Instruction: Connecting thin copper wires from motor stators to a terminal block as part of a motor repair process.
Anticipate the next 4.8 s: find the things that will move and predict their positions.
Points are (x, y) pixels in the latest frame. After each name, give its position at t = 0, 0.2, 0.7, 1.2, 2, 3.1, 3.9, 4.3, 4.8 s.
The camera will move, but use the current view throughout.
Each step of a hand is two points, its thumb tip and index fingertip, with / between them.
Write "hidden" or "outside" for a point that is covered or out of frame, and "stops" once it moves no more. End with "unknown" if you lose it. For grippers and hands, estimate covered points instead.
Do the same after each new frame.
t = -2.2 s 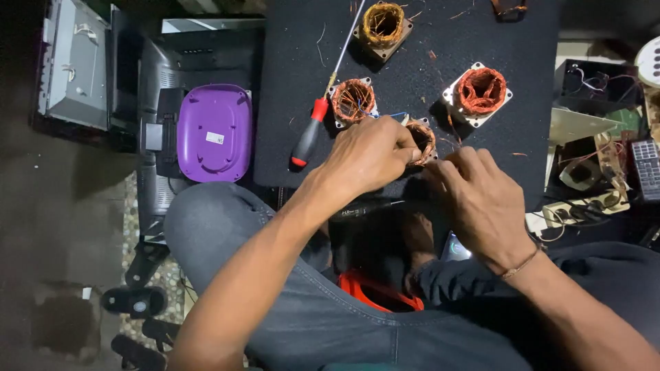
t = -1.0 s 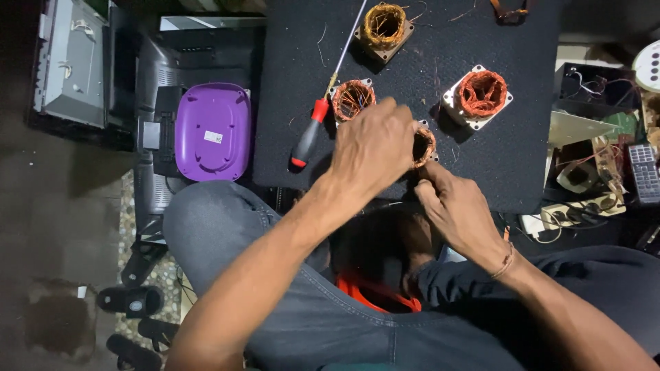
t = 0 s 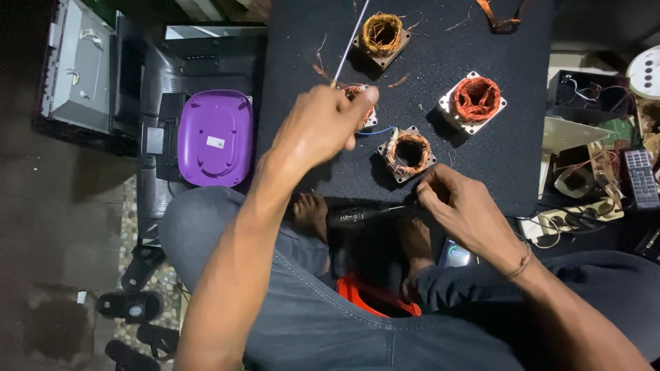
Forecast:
small copper-wound stator with blue lead: (408, 154) (407, 155) (411, 154) (412, 154) (417, 142) (425, 157) (425, 160) (420, 164) (425, 164)
left hand: (371, 99)/(359, 133) (382, 125)/(373, 162) (408, 166)/(403, 164) (406, 159)/(407, 161) (409, 129)/(407, 134) (415, 143)/(412, 149) (414, 155)/(413, 158) (420, 143)/(416, 147) (431, 145)/(428, 133)
right hand: (423, 186)/(424, 197) (418, 181)/(422, 193) (420, 171)/(416, 191) (422, 172)/(416, 188) (436, 156)/(431, 165) (448, 148)/(445, 160) (434, 157)/(432, 162) (427, 167)/(424, 163) (437, 146)/(439, 145)

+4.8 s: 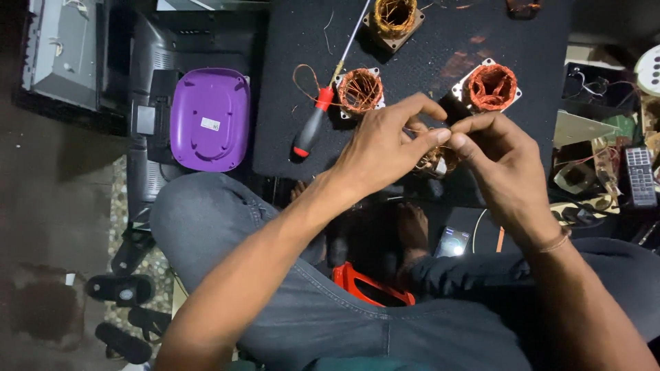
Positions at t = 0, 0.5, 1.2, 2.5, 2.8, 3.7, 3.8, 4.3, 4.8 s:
small copper-wound stator with blue lead: (437, 156) (433, 158) (436, 153) (442, 142) (434, 137) (438, 137) (440, 131) (439, 124) (442, 126)
left hand: (446, 136)/(442, 122) (435, 157)/(437, 111) (434, 150)/(432, 73) (435, 151)/(436, 148) (422, 143)/(426, 147) (424, 140)/(430, 149) (426, 139)/(436, 143) (423, 133)/(435, 133) (427, 133)/(436, 136)
right hand: (451, 137)/(452, 135) (435, 153)/(431, 135) (442, 152)/(447, 147) (459, 120)/(458, 117) (469, 152)/(463, 150) (463, 136)/(464, 129) (469, 134)/(464, 133) (478, 132)/(476, 135) (482, 133)/(475, 131)

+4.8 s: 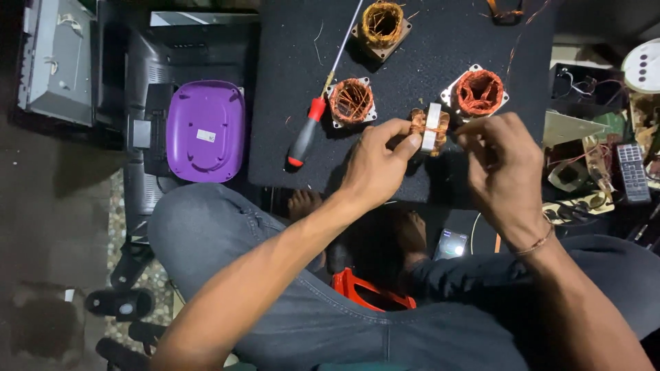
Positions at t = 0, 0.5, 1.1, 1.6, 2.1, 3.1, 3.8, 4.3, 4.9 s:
small copper-wound stator with blue lead: (430, 130) (437, 130) (452, 138) (441, 144) (428, 142) (420, 138) (410, 143) (412, 145) (413, 149)
left hand: (415, 137)/(424, 139) (429, 137)/(433, 137) (431, 151)/(444, 133) (417, 146)/(435, 151) (451, 154)/(419, 150) (418, 124)/(420, 125) (403, 128)/(403, 129) (422, 135)/(418, 135) (421, 140)/(424, 136)
right hand: (470, 136)/(462, 133) (445, 135)/(449, 125) (452, 136)/(450, 132) (441, 145)/(442, 145) (432, 140)/(435, 138) (449, 129)/(449, 125) (459, 135)/(466, 129) (433, 145)/(433, 139) (422, 154)/(423, 158)

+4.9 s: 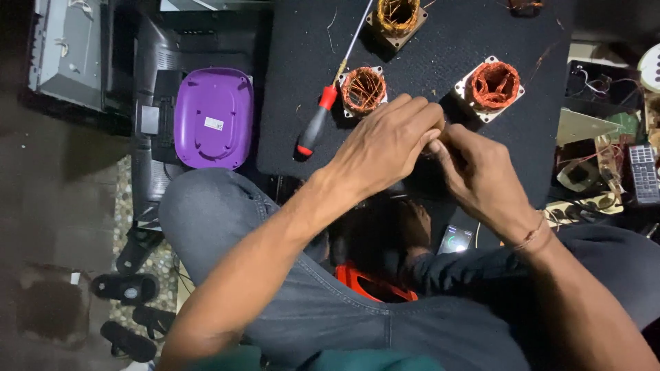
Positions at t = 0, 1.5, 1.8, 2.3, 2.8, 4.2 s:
small copper-wound stator with blue lead: (427, 140) (418, 133) (420, 133) (417, 136) (418, 133) (439, 132)
left hand: (436, 131)/(439, 126) (399, 111)/(413, 103) (403, 109)/(407, 114) (408, 111)/(414, 111) (409, 109)/(409, 110) (421, 115)/(448, 104)
right hand: (435, 146)/(436, 150) (511, 91)/(508, 99) (503, 109)/(501, 103) (435, 123)/(431, 102) (443, 92)/(440, 94) (506, 107)/(525, 98)

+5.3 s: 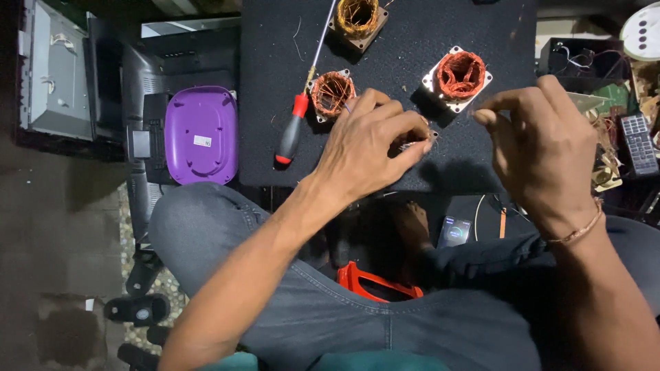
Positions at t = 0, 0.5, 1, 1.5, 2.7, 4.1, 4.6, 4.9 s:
small copper-wound stator with blue lead: (414, 138) (418, 146) (418, 146) (416, 142) (401, 144) (401, 146) (397, 145) (396, 146)
left hand: (427, 146)/(422, 137) (442, 150)/(445, 144) (434, 146)/(433, 142) (434, 137)/(430, 134) (417, 140)/(415, 139) (414, 139)/(410, 145) (409, 137)/(404, 145) (409, 139)/(404, 145)
right hand: (476, 107)/(498, 111) (483, 114)/(502, 117) (449, 140)/(457, 143) (442, 138)/(447, 145) (427, 158)/(449, 169) (432, 135)/(436, 140) (429, 166)/(444, 178) (436, 151)/(445, 163)

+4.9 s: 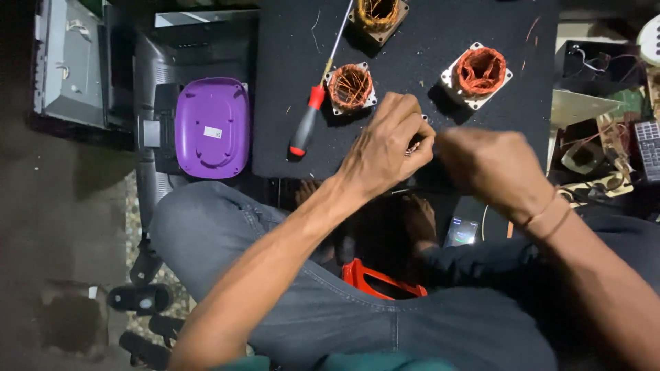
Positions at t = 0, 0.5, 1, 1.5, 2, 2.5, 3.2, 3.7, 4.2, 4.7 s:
small copper-wound stator with blue lead: (414, 140) (413, 138) (411, 139) (408, 139) (407, 139) (408, 136) (407, 136) (407, 137) (402, 136) (401, 130)
left hand: (427, 133)/(422, 139) (431, 135)/(425, 137) (426, 133)/(422, 137) (424, 133)/(419, 137) (423, 135)/(415, 139) (424, 134)/(415, 137) (421, 132)/(417, 135) (424, 136)/(418, 135) (420, 131)/(420, 129) (405, 115)/(404, 115)
right hand: (451, 148)/(461, 159) (444, 155)/(434, 142) (447, 140)/(449, 148) (455, 126)/(446, 130) (447, 151)/(443, 144) (444, 166)/(437, 165) (447, 164)/(449, 162) (434, 145)/(436, 153) (471, 102)/(471, 110) (434, 120)/(434, 132)

